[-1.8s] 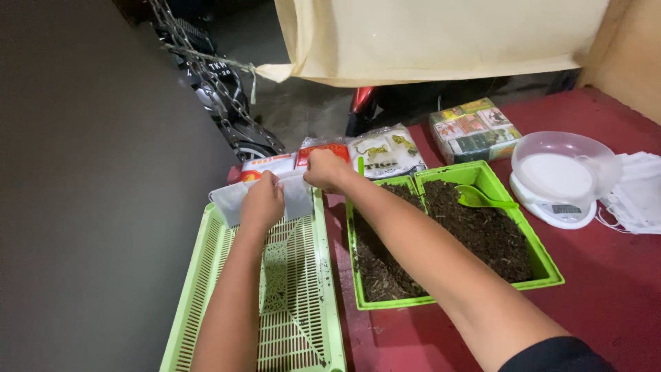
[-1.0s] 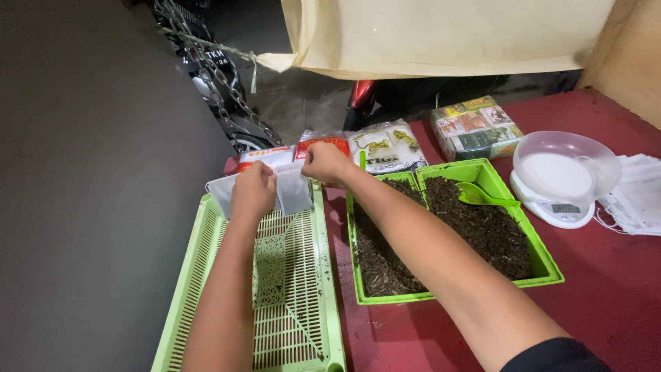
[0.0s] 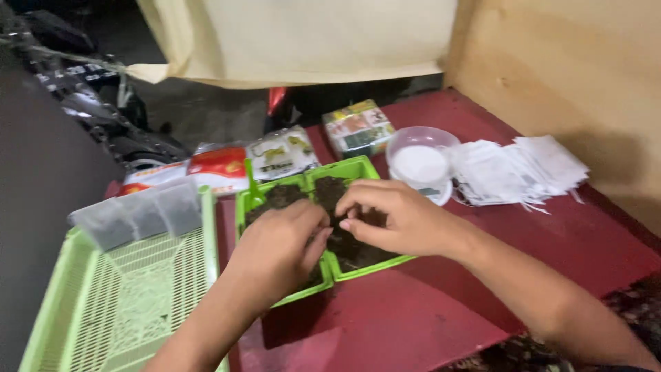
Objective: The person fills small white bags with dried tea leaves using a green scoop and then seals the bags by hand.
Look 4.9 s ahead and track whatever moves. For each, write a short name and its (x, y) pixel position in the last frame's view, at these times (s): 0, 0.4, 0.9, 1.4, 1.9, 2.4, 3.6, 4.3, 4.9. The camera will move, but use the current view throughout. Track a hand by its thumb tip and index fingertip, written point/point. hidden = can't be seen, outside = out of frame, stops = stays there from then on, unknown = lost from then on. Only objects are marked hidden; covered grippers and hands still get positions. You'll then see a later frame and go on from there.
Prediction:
empty white drawstring tea bag: hidden hidden hidden (502, 165) (511, 166) (384, 130) (287, 203) (278, 218) (278, 214)
left hand: (328, 235)/(322, 231) (392, 229)/(388, 219) (485, 201)/(486, 192) (494, 199)/(492, 184) (497, 161)/(493, 153) (356, 147)/(354, 153) (283, 198)/(273, 199) (302, 224)/(288, 187) (301, 213)/(296, 217)
right hand: (344, 223)/(339, 218) (414, 216)/(411, 213) (519, 189)/(528, 188) (522, 189)/(523, 187) (525, 155)/(532, 145) (393, 146)/(396, 113) (308, 186)/(298, 169) (286, 212)/(293, 216) (286, 212)/(294, 215)

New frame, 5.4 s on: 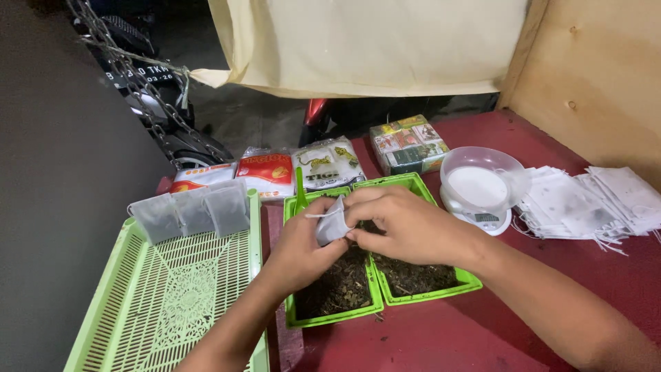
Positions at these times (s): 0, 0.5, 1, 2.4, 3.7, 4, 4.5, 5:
empty white drawstring tea bag: (332, 224) (334, 212) (340, 218) (349, 224) (356, 227) stops
green plastic scoop: hidden hidden hidden (410, 209) (402, 226) (404, 211) (412, 205) (414, 211)
left hand: (347, 243)/(344, 215) (348, 233)/(335, 191) (337, 210)/(335, 210) (335, 210)/(333, 210) (343, 212)/(340, 212) (342, 213)/(339, 213) (340, 210)/(339, 211) (343, 215)/(341, 214)
right hand: (354, 233)/(348, 238) (357, 222)/(354, 223) (357, 231)/(357, 226) (428, 215)/(420, 188) (422, 231)/(415, 227) (418, 223)/(410, 217) (428, 202)/(425, 197) (433, 208)/(429, 211)

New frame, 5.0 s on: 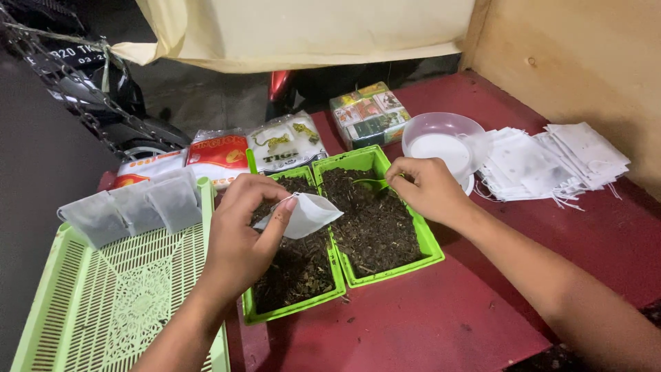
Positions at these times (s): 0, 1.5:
right hand: (394, 180)/(390, 184) (411, 163)/(407, 165)

